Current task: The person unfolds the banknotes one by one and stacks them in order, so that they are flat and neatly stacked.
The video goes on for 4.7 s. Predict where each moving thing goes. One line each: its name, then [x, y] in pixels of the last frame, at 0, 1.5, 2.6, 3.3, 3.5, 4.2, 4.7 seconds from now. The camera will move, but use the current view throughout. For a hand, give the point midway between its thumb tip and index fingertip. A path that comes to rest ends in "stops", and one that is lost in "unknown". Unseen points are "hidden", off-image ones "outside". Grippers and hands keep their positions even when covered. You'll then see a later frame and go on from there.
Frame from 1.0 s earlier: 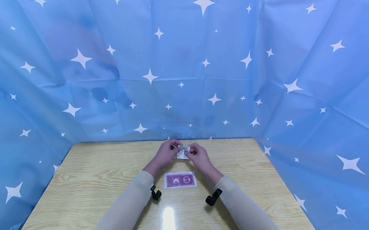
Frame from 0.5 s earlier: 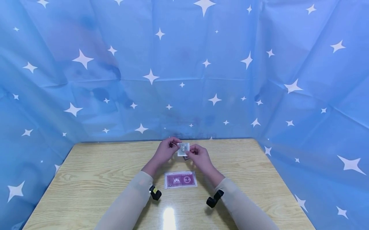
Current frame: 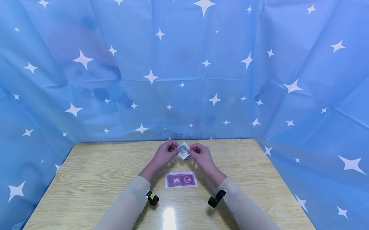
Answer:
gray-green banknote: [183, 151] [182, 157] [183, 159] [182, 160] [181, 162] [181, 166] [181, 170]
left hand: [184, 150] [186, 154] [186, 154] [182, 157] [181, 157] [180, 162] [179, 167]
right hand: [192, 150] [187, 154] [189, 154] [193, 155] [194, 157] [194, 161] [193, 165]

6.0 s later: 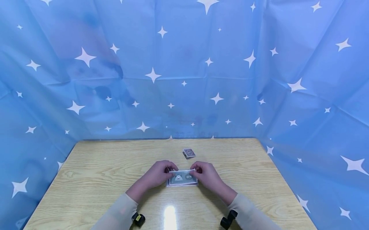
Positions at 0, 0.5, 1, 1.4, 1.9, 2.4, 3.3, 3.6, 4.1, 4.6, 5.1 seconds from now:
left hand: [180, 173] [180, 173] [179, 174] [178, 175] [179, 171] [186, 153] [192, 153] [192, 153] [192, 149] [193, 147] [190, 144]
right hand: [195, 172] [194, 173] [194, 174] [195, 174] [195, 171] [200, 157] [196, 155] stops

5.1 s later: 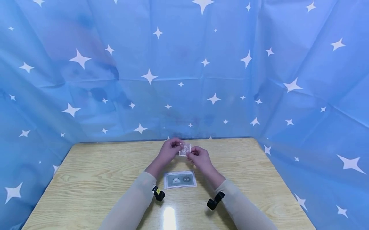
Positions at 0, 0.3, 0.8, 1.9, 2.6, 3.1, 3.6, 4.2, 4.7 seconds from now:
pinkish-brown banknote: [185, 149] [184, 152] [181, 160] [180, 161] [181, 162] [180, 163] [179, 165] [180, 171] [179, 177]
left hand: [188, 145] [185, 150] [185, 155] [183, 157] [184, 158] [182, 160] [178, 161] [178, 167] [178, 174]
right hand: [192, 153] [193, 152] [189, 156] [188, 159] [190, 159] [191, 160] [194, 162] [193, 166] [192, 173]

